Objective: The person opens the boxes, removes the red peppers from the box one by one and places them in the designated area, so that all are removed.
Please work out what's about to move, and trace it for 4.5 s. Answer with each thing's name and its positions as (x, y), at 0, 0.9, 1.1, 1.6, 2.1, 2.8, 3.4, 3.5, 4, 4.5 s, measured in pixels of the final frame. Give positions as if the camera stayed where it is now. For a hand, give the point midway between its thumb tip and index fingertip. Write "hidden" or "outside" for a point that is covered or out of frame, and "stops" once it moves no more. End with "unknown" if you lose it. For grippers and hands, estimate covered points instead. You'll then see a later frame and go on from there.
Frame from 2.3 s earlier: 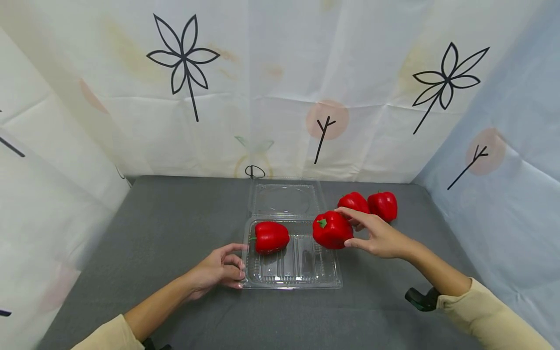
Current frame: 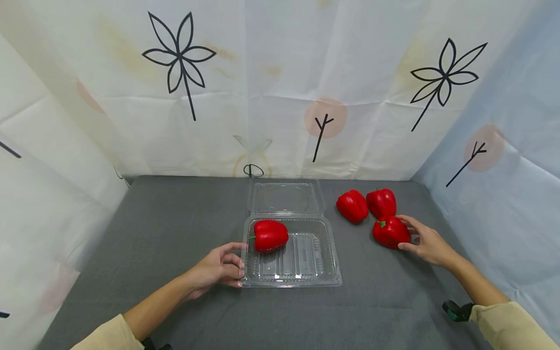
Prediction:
right hand: (397, 233) (379, 218) (360, 215) (314, 222) (285, 236) (269, 241) (268, 240) (268, 239) (268, 240) (273, 240)

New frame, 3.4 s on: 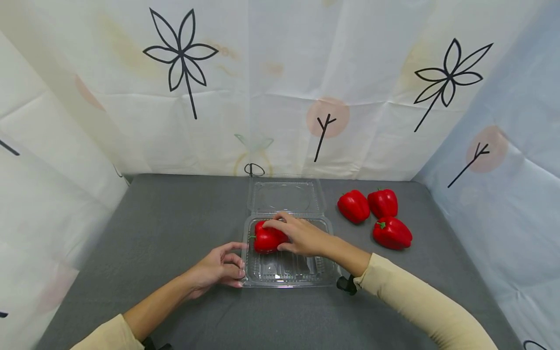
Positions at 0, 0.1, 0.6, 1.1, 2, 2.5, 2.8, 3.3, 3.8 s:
red bell pepper: (271, 236) (271, 236) (272, 237) (276, 238) (319, 227) (346, 219) (355, 222) (359, 226) (356, 229)
right hand: (269, 240) (269, 240) (269, 240) (274, 240) (319, 229) (349, 223) (359, 224) (361, 229) (359, 232)

